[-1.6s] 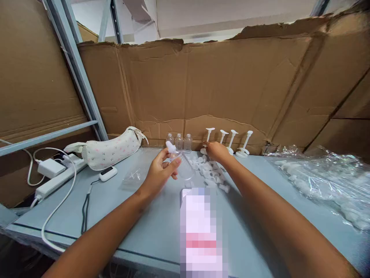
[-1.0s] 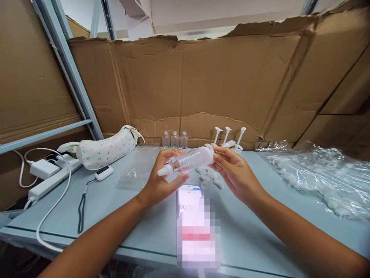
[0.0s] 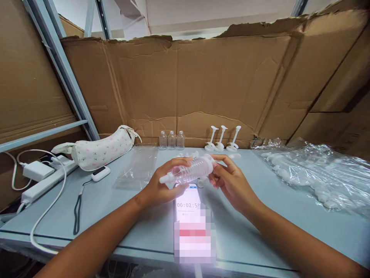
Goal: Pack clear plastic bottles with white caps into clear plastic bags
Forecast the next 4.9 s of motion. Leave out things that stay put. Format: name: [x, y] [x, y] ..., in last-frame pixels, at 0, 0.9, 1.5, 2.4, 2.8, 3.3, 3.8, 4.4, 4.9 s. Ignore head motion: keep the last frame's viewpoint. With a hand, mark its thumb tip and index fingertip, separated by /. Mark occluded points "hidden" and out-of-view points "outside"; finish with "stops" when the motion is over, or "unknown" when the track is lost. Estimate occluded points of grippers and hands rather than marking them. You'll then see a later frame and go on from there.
clear ribbed bottle with white nozzle: [190, 170] [192, 176] [185, 162] [196, 170] [194, 169] [214, 151] [211, 151] [196, 161] [177, 193]
white plunger cap: [210, 161] [206, 164] [203, 150] [215, 158] [214, 159] [240, 148] [235, 145] [223, 151] [199, 173]
clear plastic bag: [137, 168] [137, 168] [137, 168] [138, 169] [138, 169] [122, 138] [138, 216] [147, 222] [153, 217]
left hand: [185, 184]/[191, 168] [199, 185]/[203, 172] [187, 169]/[184, 156] [148, 179]/[149, 170] [146, 166]/[149, 168] [90, 137]/[99, 137] [130, 139]/[124, 144] [169, 161]/[160, 164] [179, 169]/[170, 170]
right hand: [212, 161]/[209, 159] [212, 165]/[208, 163] [213, 167]/[218, 142] [217, 154]/[214, 159] [219, 156]/[210, 156] [242, 149]/[242, 149] [237, 147]/[239, 149] [229, 147]/[217, 147] [213, 162]/[203, 169]

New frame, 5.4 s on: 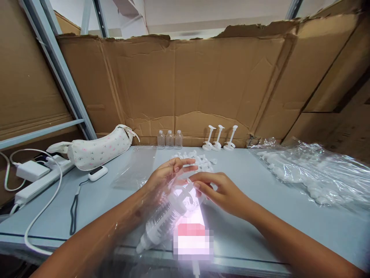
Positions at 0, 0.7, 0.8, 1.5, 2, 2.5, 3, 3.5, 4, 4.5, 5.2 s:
clear ribbed bottle with white nozzle: [161, 223] [172, 222] [177, 227] [220, 196] [240, 185] [236, 182] [231, 185] [224, 182] [225, 184] [227, 191] [230, 201]
white plunger cap: [183, 197] [199, 188] [201, 189] [213, 158] [215, 162] [215, 159] [209, 166] [204, 165] [204, 167] [204, 174] [205, 185]
clear plastic bag: [155, 224] [171, 214] [182, 211] [217, 172] [222, 176] [221, 172] [218, 177] [214, 178] [215, 180] [216, 188] [217, 202]
bunch of small white nozzle caps: hidden hidden hidden hidden hidden hidden [177, 163] [174, 165] [174, 162] [161, 152] [166, 164]
left hand: [184, 167]/[178, 174] [185, 121]/[178, 136] [179, 105]/[181, 122] [173, 104]/[178, 105] [155, 137]/[159, 140] [181, 168]/[182, 160] [178, 169]/[179, 168] [173, 171]/[174, 164] [171, 169]/[172, 164] [165, 153]/[165, 150] [174, 167]/[173, 166]
right hand: [193, 183]/[186, 189] [238, 174]/[216, 146] [234, 194]/[191, 161] [227, 180]/[198, 161] [228, 165]/[209, 162] [227, 161]/[210, 159] [219, 165]/[206, 160] [214, 167]/[204, 163] [213, 168]/[204, 164] unknown

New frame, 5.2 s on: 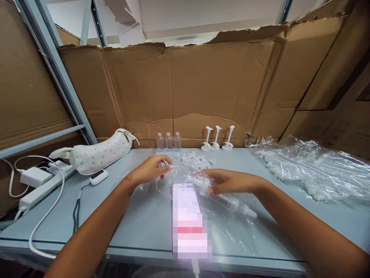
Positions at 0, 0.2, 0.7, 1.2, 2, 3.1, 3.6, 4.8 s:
clear ribbed bottle with white nozzle: [228, 200] [227, 202] [225, 193] [228, 163] [223, 162] [218, 170] [218, 172] [221, 193]
white plunger cap: [203, 185] [202, 184] [203, 177] [218, 143] [218, 140] [207, 151] [206, 155] [202, 177]
clear plastic bag: [214, 201] [214, 200] [209, 189] [214, 153] [214, 150] [208, 163] [206, 167] [207, 187]
bunch of small white nozzle caps: [165, 165] [167, 164] [187, 169] [213, 175] [222, 190] [224, 196] [224, 197] [228, 217]
bunch of small white nozzle caps: hidden hidden hidden hidden [192, 168] [176, 171] [172, 172] [177, 169]
left hand: [173, 168]/[172, 168] [176, 165]/[172, 164] [167, 151]/[166, 148] [173, 173]/[177, 167] [189, 176]/[193, 175] [173, 174]/[176, 176] [172, 172]/[174, 177] [165, 157]/[171, 150]
right hand: [208, 193]/[192, 179] [207, 193]/[191, 180] [209, 184]/[196, 171] [225, 154]/[213, 143] [225, 150]/[215, 141] [210, 158]/[206, 152] [207, 161]/[205, 156] [205, 181]/[195, 170]

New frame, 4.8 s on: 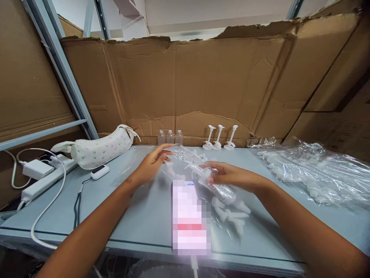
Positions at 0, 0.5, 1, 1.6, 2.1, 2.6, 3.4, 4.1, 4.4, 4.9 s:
clear ribbed bottle with white nozzle: [223, 192] [223, 161] [206, 176] [217, 216] [218, 223] [219, 224] [215, 219] [222, 243] [224, 242] [215, 220]
white plunger cap: [203, 175] [221, 137] [203, 152] [210, 182] [208, 190] [210, 191] [208, 190] [209, 210] [210, 209] [200, 193]
clear plastic bag: [208, 185] [214, 145] [197, 168] [206, 210] [205, 213] [207, 214] [203, 211] [210, 230] [212, 229] [205, 217]
bunch of small white nozzle caps: [229, 215] [215, 181] [199, 205] [206, 260] [209, 264] [210, 265] [206, 263] [213, 262] [217, 261] [222, 260]
bunch of small white nozzle caps: [178, 166] [204, 156] [190, 175] hidden hidden hidden hidden [202, 263] [204, 264] [207, 254]
left hand: [167, 154]/[173, 147] [161, 146]/[161, 144] [199, 183]/[197, 164] [188, 166]/[187, 161] [177, 161]/[178, 154] [174, 164]/[176, 165] [175, 166]/[180, 164] [188, 177]/[184, 185] [186, 176]/[187, 184] [179, 169]/[178, 171]
right hand: [207, 180]/[196, 169] [222, 149]/[218, 137] [212, 157]/[203, 146] [204, 162]/[196, 157] [205, 161]/[199, 157] [210, 159]/[205, 158] [207, 162]/[201, 157] [196, 173]/[191, 168] [195, 174]/[200, 182] [197, 170]/[190, 172]

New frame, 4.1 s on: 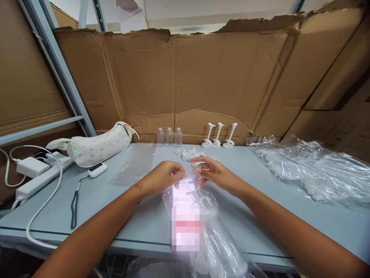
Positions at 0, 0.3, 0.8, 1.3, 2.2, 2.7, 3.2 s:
clear ribbed bottle with white nozzle: [221, 241] [223, 240] [214, 219] [207, 195] [212, 165] [213, 166] [295, 169]
white plunger cap: [208, 208] [210, 208] [199, 191] [190, 175] [204, 146] [201, 145] [269, 149]
clear plastic bag: [209, 228] [211, 227] [204, 215] [196, 192] [200, 155] [199, 154] [284, 161]
bunch of small white nozzle caps: [212, 260] [215, 259] [221, 258] [216, 228] [211, 188] [211, 190] [315, 189]
bunch of small white nozzle caps: [201, 261] [203, 262] [206, 252] [202, 213] [198, 171] [200, 172] [272, 166]
left hand: [187, 175]/[183, 184] [185, 174]/[186, 182] [178, 167]/[177, 169] [171, 159]/[170, 147] [179, 160]/[178, 171] [183, 165]/[177, 175] [182, 167]/[178, 176]
right hand: [195, 171]/[190, 166] [194, 173]/[200, 181] [197, 168]/[190, 171] [196, 180]/[186, 171] [209, 153]/[206, 147] [210, 151]/[207, 143] [284, 147]/[282, 151]

